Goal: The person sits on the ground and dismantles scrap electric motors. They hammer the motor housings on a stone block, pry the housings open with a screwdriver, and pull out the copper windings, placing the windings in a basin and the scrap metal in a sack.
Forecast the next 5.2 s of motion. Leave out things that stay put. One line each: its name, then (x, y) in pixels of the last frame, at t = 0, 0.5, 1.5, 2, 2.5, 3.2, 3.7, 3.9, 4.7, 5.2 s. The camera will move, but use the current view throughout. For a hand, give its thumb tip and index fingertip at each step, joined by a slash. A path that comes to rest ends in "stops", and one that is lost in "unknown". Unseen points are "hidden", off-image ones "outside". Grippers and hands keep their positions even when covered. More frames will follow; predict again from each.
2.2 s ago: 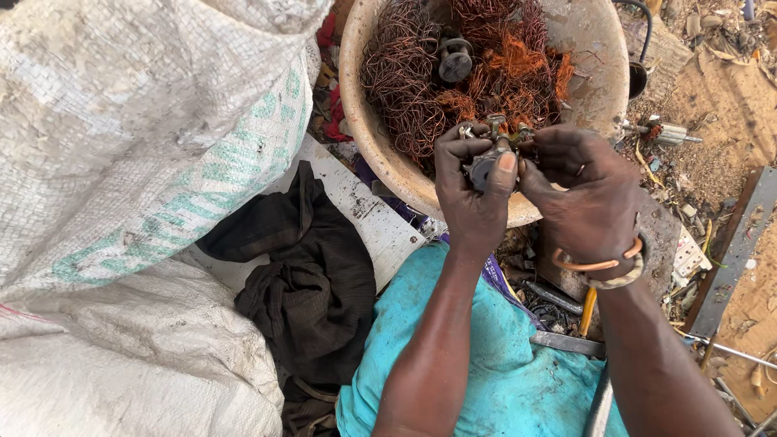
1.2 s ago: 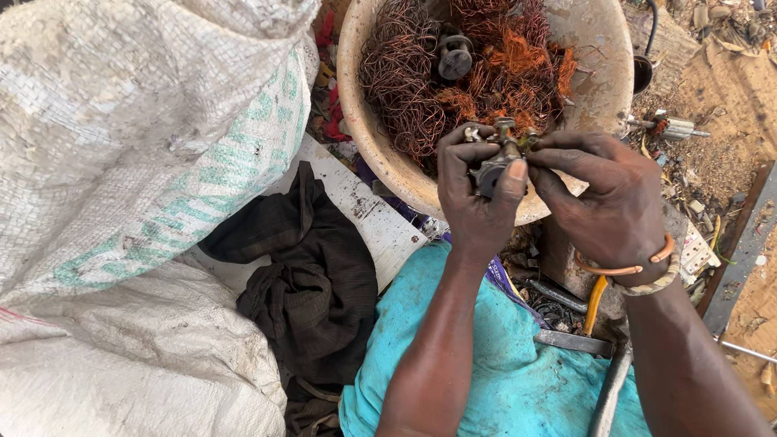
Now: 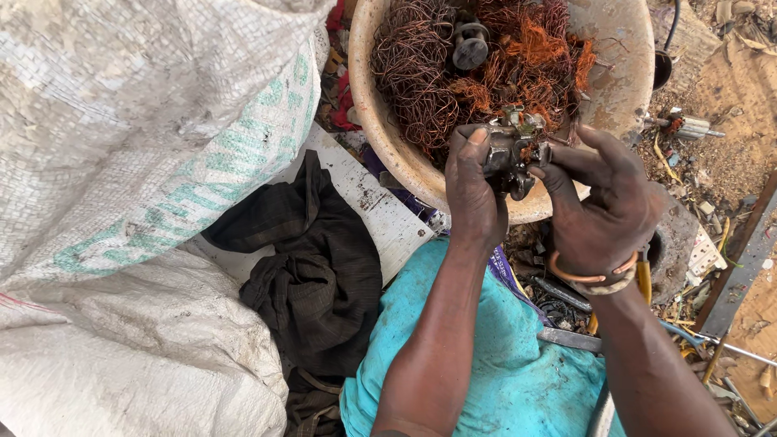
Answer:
small metal motor stator with copper windings: (512, 151) (512, 149) (506, 152) (518, 156) (533, 162) (490, 146) (477, 143) (459, 145) (423, 131) (432, 134)
left hand: (478, 132)/(489, 139) (475, 134)/(487, 138) (486, 147)/(483, 139) (509, 147)/(505, 144) (539, 153)/(524, 152) (492, 145)/(479, 140) (498, 147)/(470, 142) (443, 146)/(440, 142) (407, 142)/(394, 116) (405, 123)/(423, 90)
right hand: (540, 159)/(588, 131) (535, 161)/(568, 126) (540, 162)/(547, 142) (559, 160)/(563, 142) (592, 171)/(577, 161) (538, 182)/(533, 160) (529, 177)/(528, 168) (584, 155)/(585, 150) (561, 296)/(581, 275) (687, 383)/(709, 364)

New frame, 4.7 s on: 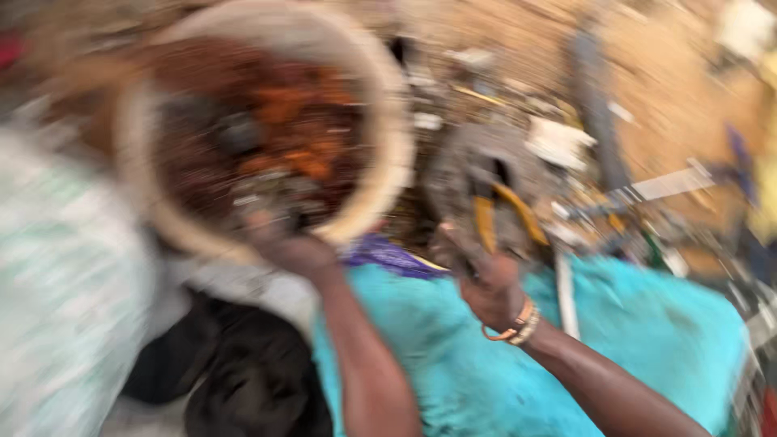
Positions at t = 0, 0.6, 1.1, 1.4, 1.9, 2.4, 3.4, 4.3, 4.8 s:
small metal motor stator with copper windings: (274, 202) (267, 206) (322, 196) (320, 185) (313, 182) (310, 183) (316, 183) (300, 193) (305, 192)
long screwdriver with yellow shaft and green handle: (643, 233) (649, 227) (613, 232) (583, 237) (397, 236) (392, 233) (388, 233) (364, 241) (380, 236)
left hand: (264, 220)/(244, 206) (226, 220)/(235, 181) (290, 202)/(279, 163) (289, 190)/(291, 171) (297, 190)/(272, 182) (299, 188)/(279, 181) (291, 191)/(284, 181) (297, 194)/(276, 197) (296, 197)/(276, 192)
right hand: (454, 258)/(449, 235) (641, 242)/(648, 215) (613, 236)/(624, 221) (576, 266)/(578, 243) (441, 269)/(442, 242) (439, 266)/(435, 239) (429, 270)/(430, 248) (404, 277)/(398, 257) (428, 270)/(424, 246)

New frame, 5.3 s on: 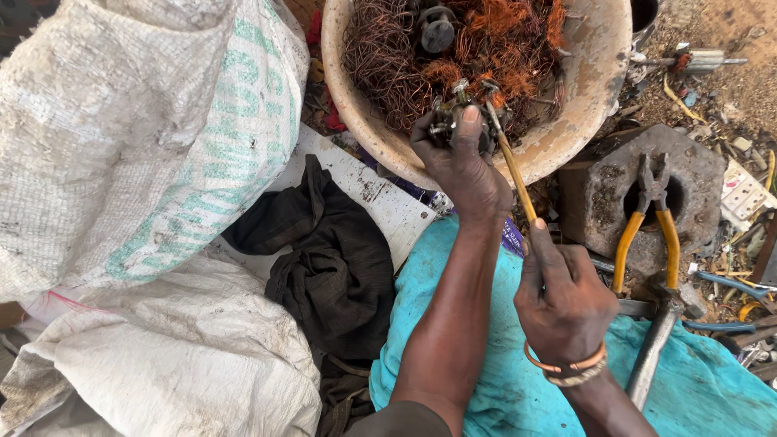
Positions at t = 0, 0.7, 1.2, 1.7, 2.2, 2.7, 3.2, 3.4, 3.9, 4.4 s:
small metal motor stator with copper windings: (464, 119) (474, 123) stops
long screwdriver with yellow shaft and green handle: (520, 188) (572, 190) (599, 175) (589, 168) (560, 179) (580, 186) (586, 182) (580, 182) (548, 185) (560, 187)
left hand: (471, 115)/(435, 111) (442, 116)/(444, 92) (450, 116)/(455, 89) (453, 116)/(452, 97) (445, 116)/(441, 103) (457, 114)/(454, 96) (460, 117)/(454, 96) (462, 116)/(456, 97) (448, 116)/(438, 99) (455, 115)/(445, 97)
right hand: (530, 251)/(537, 225) (607, 246)/(615, 216) (653, 245)/(643, 203) (639, 229)/(629, 191) (590, 228)/(596, 209) (636, 253)/(635, 217) (642, 251)/(639, 213) (626, 247)/(621, 207) (584, 239)/(594, 214) (605, 244)/(606, 215)

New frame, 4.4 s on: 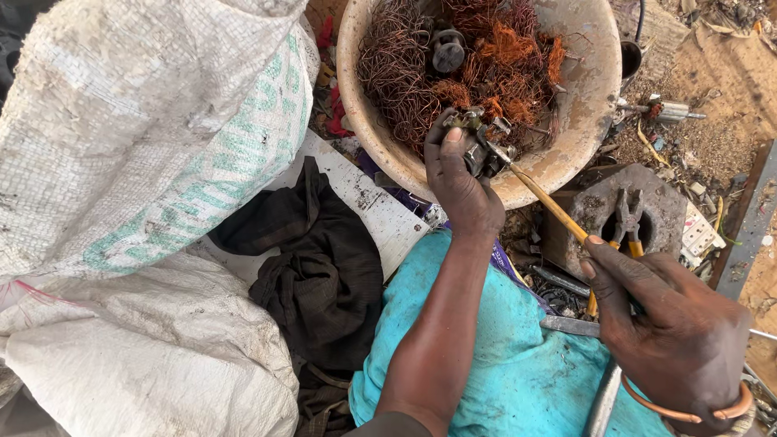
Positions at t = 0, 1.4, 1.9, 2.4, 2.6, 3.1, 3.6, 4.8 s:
small metal motor stator with copper windings: (478, 142) (478, 142) (484, 140) (486, 146) (490, 147) (498, 153) (492, 146) (478, 147)
long screwdriver with yellow shaft and green handle: (557, 211) (551, 214) (552, 223) (583, 226) (585, 223) (564, 209) (590, 232) (533, 232)
left hand: (459, 134)/(449, 116) (476, 133)/(450, 119) (477, 131)/(451, 117) (457, 131)/(473, 113) (465, 132)/(480, 113) (465, 122)/(502, 112) (455, 125)/(491, 105) (452, 132)/(467, 113)
right hand: (595, 268)/(598, 241) (575, 269)/(584, 247) (565, 265)/(577, 243) (620, 290)/(637, 263) (628, 287)/(637, 258) (607, 261)/(613, 230) (608, 295)/(610, 271) (550, 291)/(560, 258)

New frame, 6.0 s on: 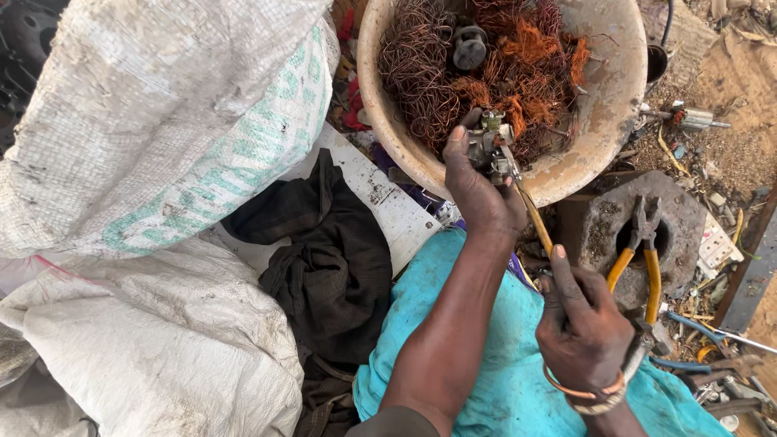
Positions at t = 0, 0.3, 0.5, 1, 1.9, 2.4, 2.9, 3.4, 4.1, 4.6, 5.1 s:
small metal motor stator with copper windings: (490, 144) (488, 146) (489, 147) (493, 144) (526, 164) (513, 183) (574, 220) (539, 210) (552, 176) (620, 303) (620, 389)
long screwdriver with yellow shaft and green handle: (539, 226) (529, 233) (544, 240) (548, 222) (704, 397) outside (450, 391) (635, 350) (641, 294) (644, 261) (693, 376)
left hand: (457, 131)/(479, 114) (457, 132)/(479, 117) (451, 131)/(479, 114) (464, 131)/(484, 122) (520, 127)/(528, 114) (489, 154)/(492, 131) (548, 168)/(563, 164) (511, 163)/(524, 164) (552, 140)/(548, 133) (691, 374)/(676, 335) (465, 273)/(479, 258)
right hand: (552, 283)/(561, 251) (531, 283)/(545, 254) (556, 298)/(568, 265) (556, 277)/(566, 244) unknown

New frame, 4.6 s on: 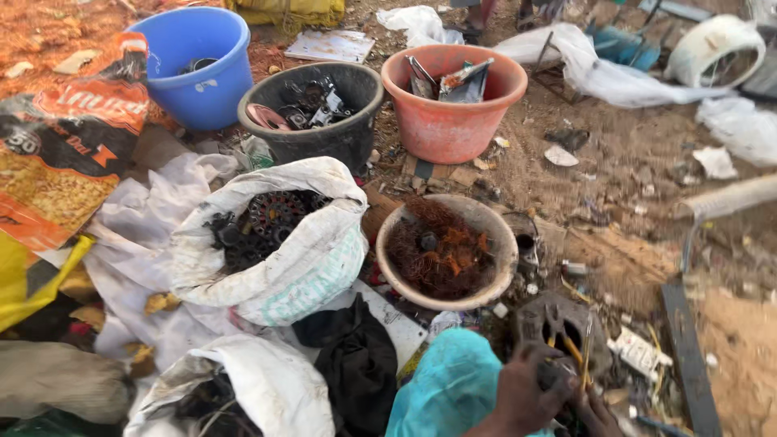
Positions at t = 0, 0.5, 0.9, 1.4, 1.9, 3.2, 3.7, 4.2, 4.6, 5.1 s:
small metal motor stator with copper windings: (556, 376) outside outside (573, 422) (477, 306) (454, 275) (459, 270) (444, 257) stops
long screwdriver with yellow shaft and green handle: (585, 362) outside outside (608, 407) (510, 288) (481, 266) (506, 261) (503, 249) (483, 245) (479, 245)
left hand: (573, 380)/(558, 359) (442, 355)/(457, 357) (463, 428)/(474, 432) (391, 384)/(390, 379) (483, 315)/(460, 274) (469, 270)/(458, 265) (475, 269)/(460, 256) (430, 256)/(437, 248) (438, 257)/(440, 246) (443, 255)/(442, 245)
right hand: (578, 390)/(578, 381) outside outside (588, 410)/(588, 406) (506, 302)/(493, 290) (479, 291)/(479, 290) (495, 272)/(490, 275) (496, 264)/(497, 260) (467, 266)/(472, 257) (469, 266)/(475, 260)

